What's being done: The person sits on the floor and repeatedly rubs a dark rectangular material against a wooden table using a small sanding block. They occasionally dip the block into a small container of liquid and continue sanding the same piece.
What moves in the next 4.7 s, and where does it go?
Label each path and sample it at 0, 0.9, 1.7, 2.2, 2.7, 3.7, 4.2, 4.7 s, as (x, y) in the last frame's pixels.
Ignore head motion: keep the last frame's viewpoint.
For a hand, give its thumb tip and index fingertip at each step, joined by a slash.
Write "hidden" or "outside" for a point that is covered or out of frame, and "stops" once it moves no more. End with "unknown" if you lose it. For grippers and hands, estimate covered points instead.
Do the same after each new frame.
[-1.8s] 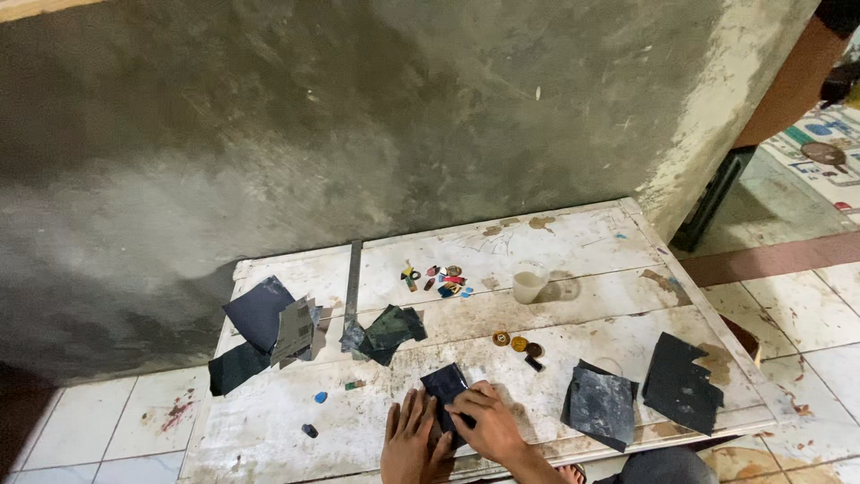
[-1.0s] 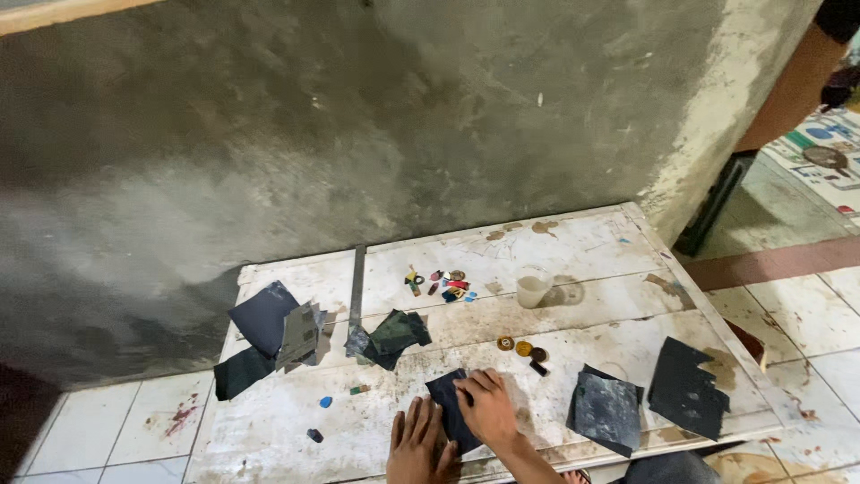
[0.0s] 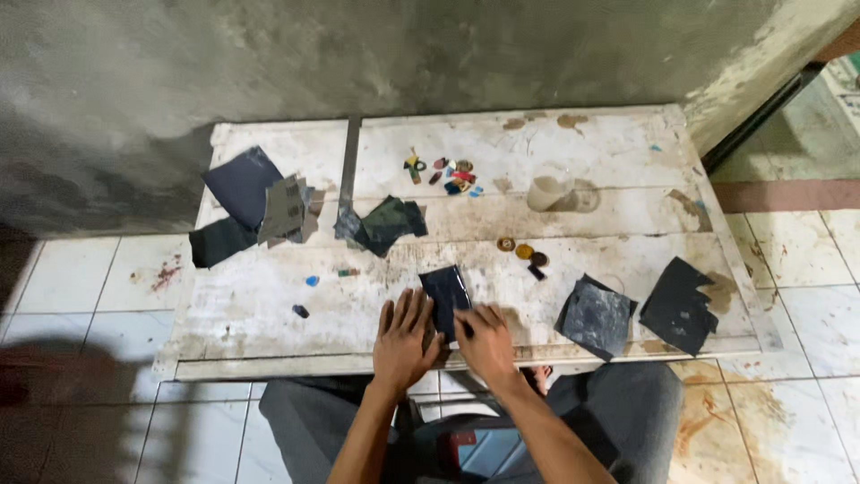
small green rectangular stone: (348, 272) (348, 272) (423, 289) (472, 300) hidden hidden hidden (469, 303)
left hand: (441, 335)/(432, 300) (446, 334)/(434, 300) (391, 289)/(395, 276) (464, 317)/(467, 293) (453, 315)/(448, 301) (444, 318)/(435, 295) (442, 341)/(434, 313) (454, 362)/(446, 334)
right hand: (456, 320)/(455, 316) (511, 307)/(517, 282) (510, 317)/(508, 301) (479, 305)/(475, 299) (548, 181)/(544, 178) (487, 301)/(483, 288) (459, 321)/(456, 315) (455, 298)/(455, 297)

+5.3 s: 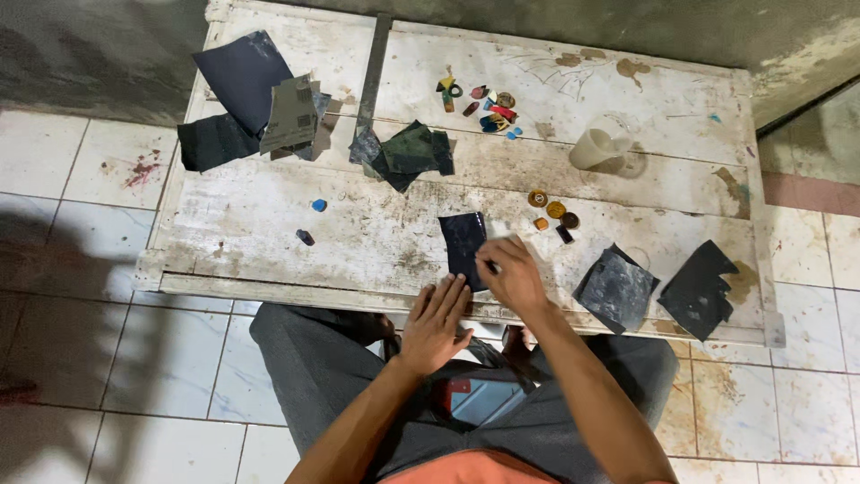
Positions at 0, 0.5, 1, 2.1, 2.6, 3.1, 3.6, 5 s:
small green rectangular stone: (490, 266) (488, 246) (489, 275) (492, 293) (489, 291) (480, 269) (491, 275) hidden
right hand: (477, 258)/(480, 261) (473, 233)/(477, 240) (476, 260)/(479, 268) (477, 282)/(483, 284) (474, 280)/(474, 285) (465, 259)/(466, 267) (478, 265)/(478, 268) (490, 287)/(491, 291)

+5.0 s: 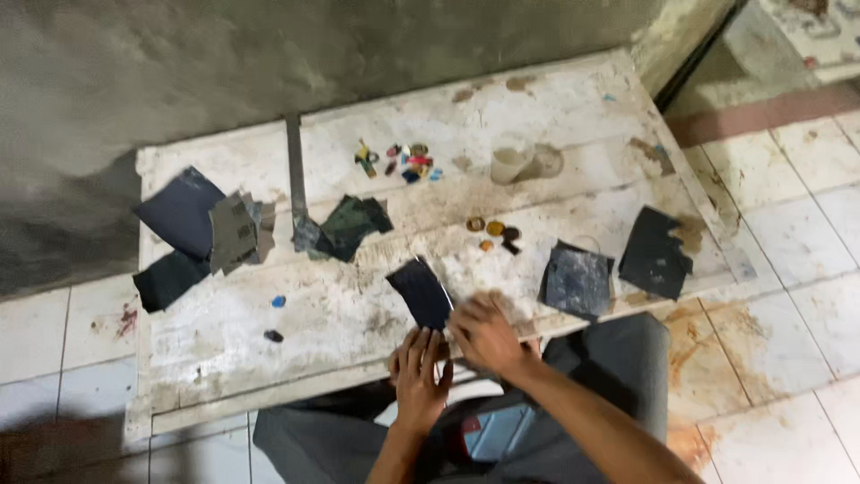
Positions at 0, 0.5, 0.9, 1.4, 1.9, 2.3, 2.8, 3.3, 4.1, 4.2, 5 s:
small green rectangular stone: hidden hidden (496, 304) (504, 302) (501, 301) (452, 294) hidden hidden hidden hidden hidden
right hand: (451, 325)/(455, 327) (439, 320)/(444, 323) (500, 311)/(503, 311) (509, 313)/(499, 303) (508, 304)/(497, 303) (431, 300)/(429, 292) (430, 298)/(426, 294) (431, 294)/(425, 294) (439, 306)/(435, 305) (448, 318)/(443, 318) (426, 286)/(420, 285)

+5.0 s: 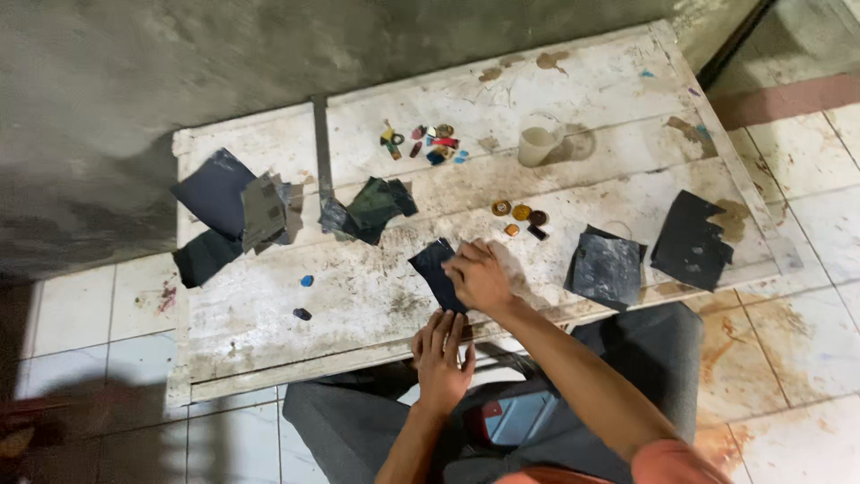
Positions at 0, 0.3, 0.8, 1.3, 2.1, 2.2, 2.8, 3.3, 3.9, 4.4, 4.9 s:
small dark rectangular sandpaper sheet: (439, 276) (438, 275) (440, 279) (440, 278) (438, 274) (439, 272) (441, 276) (442, 277) (443, 278) (446, 277) (470, 273)
small green rectangular stone: hidden hidden hidden hidden hidden hidden hidden (497, 273) (518, 273) (532, 281) (594, 351)
left hand: (474, 343)/(462, 316) (473, 342)/(462, 318) (471, 344)/(461, 318) (469, 345)/(462, 319) (470, 343)/(461, 318) (469, 343)/(460, 317) (469, 346)/(460, 316) (466, 346)/(459, 318) (423, 286)/(394, 267) (415, 263)/(409, 266) (445, 252)/(446, 250)
right hand: (449, 269)/(443, 268) (445, 284)/(447, 285) (435, 254)/(432, 255) (437, 256)/(434, 255) (449, 275)/(447, 275) (454, 301)/(452, 298) (468, 289)/(465, 287) (502, 277)/(490, 274) (521, 278)/(508, 268) (536, 290)/(522, 278) (600, 366)/(589, 346)

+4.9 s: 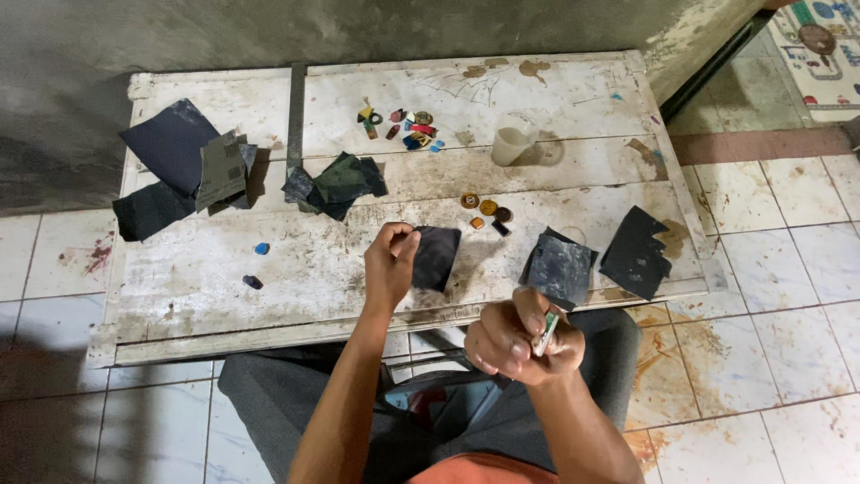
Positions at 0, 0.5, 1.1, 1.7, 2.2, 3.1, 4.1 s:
small dark rectangular sandpaper sheet: (434, 258) (447, 275) (415, 259) stops
small green rectangular stone: (546, 332) (552, 342) (455, 264) hidden hidden hidden hidden
left hand: (412, 235)/(413, 233) (417, 237)/(415, 228) (397, 249)/(386, 224) (412, 282)/(397, 245) (412, 281)/(397, 245) (416, 288)/(396, 241) (418, 295)/(394, 237)
right hand: (550, 346)/(541, 327) (556, 357)/(542, 342) (464, 268)/(455, 268) (419, 247)/(420, 243) (426, 281)/(431, 282) (418, 251)/(425, 258) (424, 284)/(430, 290)

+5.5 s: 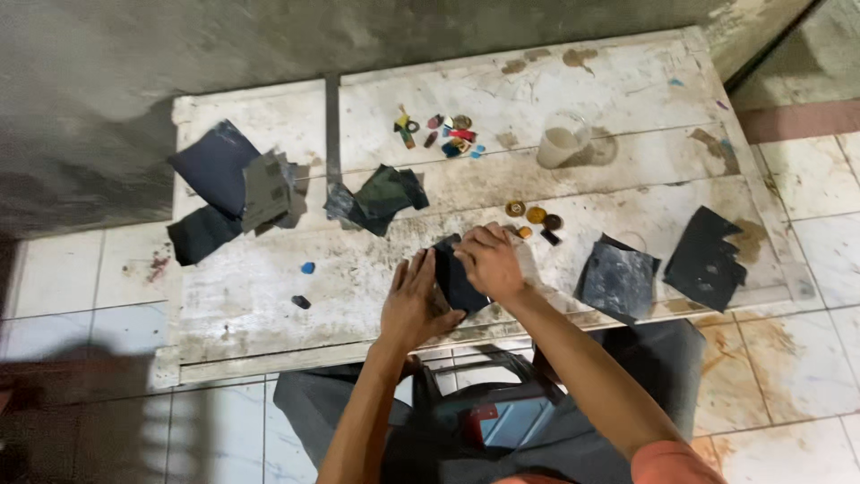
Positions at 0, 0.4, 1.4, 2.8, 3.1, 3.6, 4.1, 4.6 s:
right hand: (452, 249)/(458, 253) (470, 301)/(474, 305) (457, 264)/(464, 271) (469, 300)/(472, 302) (453, 247)/(457, 251) (463, 291)/(468, 292) (466, 307)/(465, 309) (454, 260)/(459, 268)

